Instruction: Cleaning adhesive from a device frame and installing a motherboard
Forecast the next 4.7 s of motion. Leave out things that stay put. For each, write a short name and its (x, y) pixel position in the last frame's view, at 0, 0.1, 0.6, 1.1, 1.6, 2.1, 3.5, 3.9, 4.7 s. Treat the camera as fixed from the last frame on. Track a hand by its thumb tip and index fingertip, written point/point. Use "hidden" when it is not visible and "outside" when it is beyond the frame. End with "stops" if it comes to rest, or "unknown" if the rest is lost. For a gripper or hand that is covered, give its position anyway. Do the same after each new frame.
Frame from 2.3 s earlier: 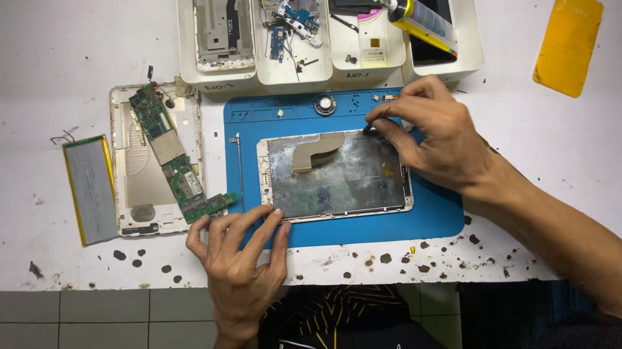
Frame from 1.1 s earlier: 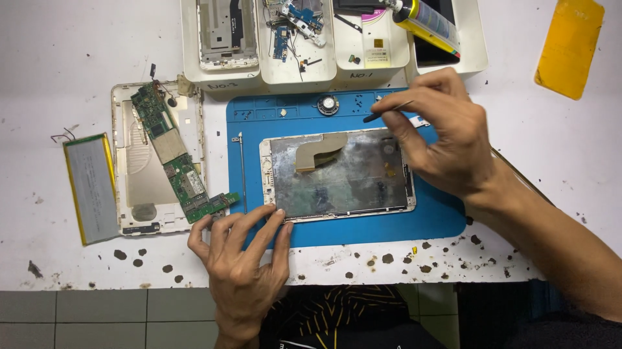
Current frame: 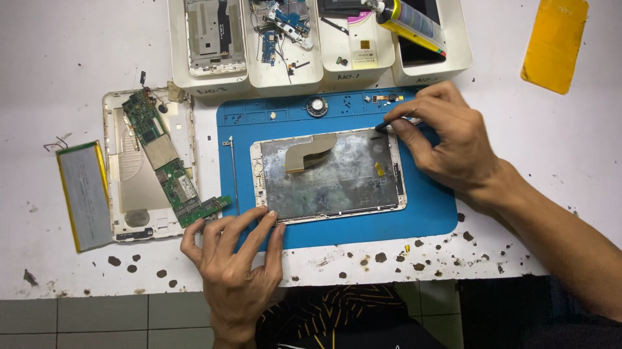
thin metal scraper with black tip: (398, 118) (412, 106) (419, 114) (412, 121) (400, 126) (405, 116) (387, 109) (384, 114) (373, 123)
left hand: (283, 224)/(276, 217) (284, 224)/(275, 217) (284, 225)/(275, 217) (282, 224)/(275, 217) (283, 223)/(276, 216) (284, 226)/(276, 217) (371, 346)/(349, 330) (354, 327)/(351, 322) (353, 325)/(346, 320)
right hand: (393, 128)/(390, 117) (414, 109)/(409, 104) (417, 114)/(415, 109) (407, 127)/(405, 122) (396, 134)/(390, 125) (397, 122)/(395, 114) (384, 114)/(384, 108) (379, 121)/(376, 116) (363, 132)/(362, 122)

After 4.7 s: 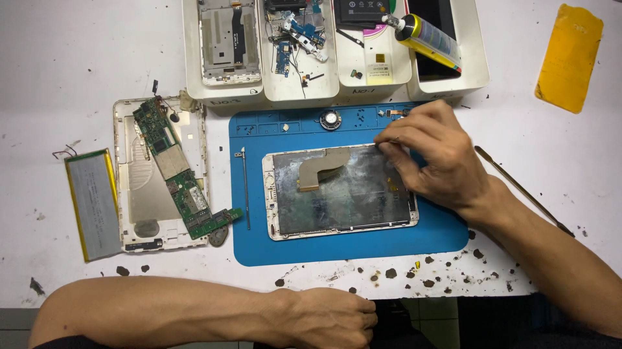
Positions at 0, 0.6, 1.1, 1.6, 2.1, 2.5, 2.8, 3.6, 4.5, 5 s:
thin metal scraper with black tip: (390, 142) (388, 138) (379, 135) (376, 135) (370, 137) (384, 125) (375, 136) (384, 140) (398, 138) (413, 134)
left hand: (360, 339)/(353, 333) (360, 339)/(356, 332) (361, 340)/(358, 330) (357, 344)/(350, 335) outside/(353, 336) outside/(348, 335) stops
right hand: (379, 150)/(379, 140) (380, 145)/(380, 138) (374, 148)/(371, 137) (367, 143)/(365, 138) (364, 147)/(360, 135) (373, 134)/(370, 128) (368, 145)/(364, 133) (377, 150)/(373, 141) (390, 147)/(385, 138) (403, 144)/(403, 134)

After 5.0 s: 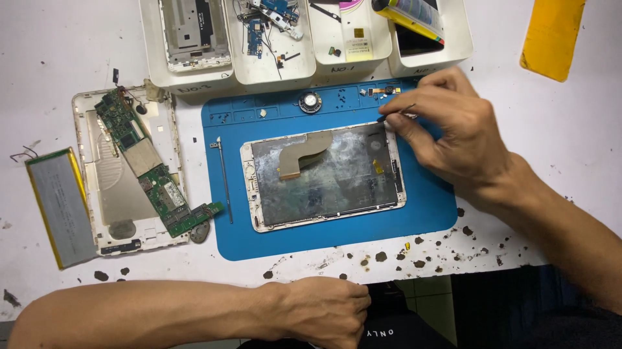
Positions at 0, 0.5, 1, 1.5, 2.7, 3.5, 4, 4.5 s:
thin metal scraper with black tip: (397, 111) (422, 102) (418, 109) (402, 124) (400, 116) (399, 108) (405, 104) (408, 107)
right hand: (388, 123)/(387, 112) (411, 109)/(409, 100) (406, 118)/(409, 105) (396, 136)/(392, 123) (390, 127)/(389, 116) (389, 119)/(387, 107) (394, 116)/(396, 104) (389, 116)/(393, 106)

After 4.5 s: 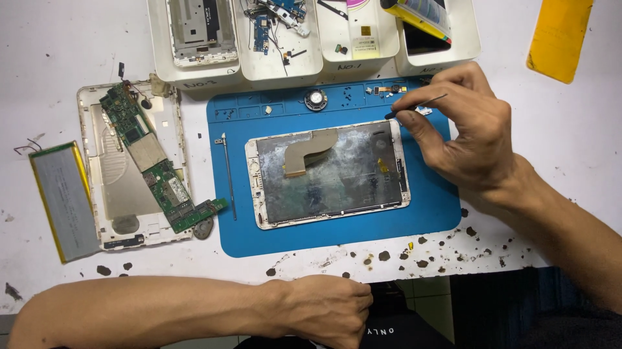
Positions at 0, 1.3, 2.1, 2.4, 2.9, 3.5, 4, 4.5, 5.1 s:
thin metal scraper with black tip: (416, 106) (432, 104) (430, 113) (432, 111) (430, 107) (423, 131) (444, 135) (429, 152) (426, 154)
right hand: (397, 115)/(401, 104) (421, 106)/(421, 100) (419, 116)/(416, 111) (423, 114)/(417, 107) (418, 111)/(417, 103) (413, 136)/(411, 133) (430, 140)/(425, 135) (419, 155)/(416, 154) (417, 156)/(413, 154)

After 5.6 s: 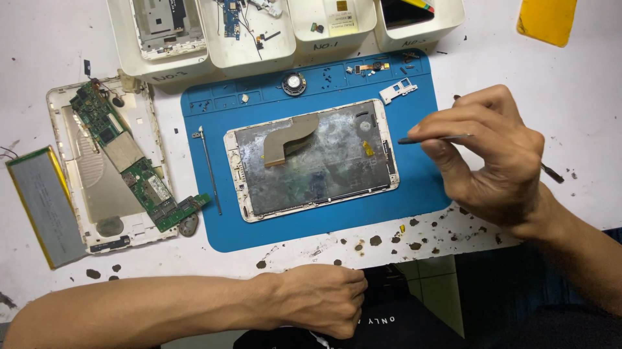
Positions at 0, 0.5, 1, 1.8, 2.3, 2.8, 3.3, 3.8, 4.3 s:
thin metal scraper with black tip: (435, 138) (428, 145) (407, 158) (402, 179) (400, 186) (429, 178) (437, 187) (403, 190) (391, 186)
right hand: (420, 138)/(415, 137) (417, 147)/(411, 145) (397, 163)/(394, 159) (396, 184)/(391, 178) (394, 191)/(387, 183) (423, 179)/(424, 169) (428, 179)/(429, 179) (391, 191)/(390, 184) (388, 190)/(379, 184)

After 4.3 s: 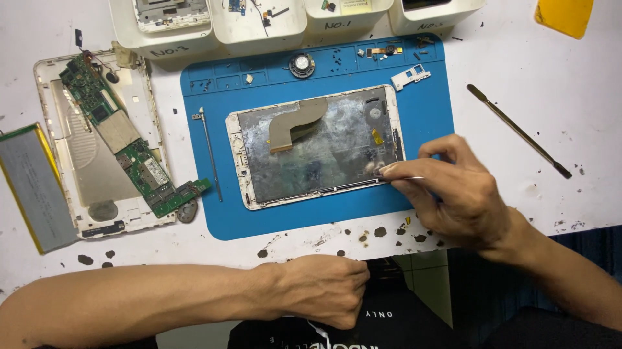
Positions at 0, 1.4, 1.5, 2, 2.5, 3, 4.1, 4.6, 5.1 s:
thin metal scraper with black tip: (400, 176) (421, 177) (421, 187) (412, 187) (377, 185) (385, 180) (386, 194) (367, 191) (370, 186)
right hand: (398, 180)/(389, 173) (405, 179)/(400, 172) (409, 187)/(402, 179) (400, 195)/(398, 185) (367, 187)/(362, 177) (373, 186)/(369, 175) (374, 199)/(369, 187) (357, 194)/(352, 182) (360, 188)/(357, 178)

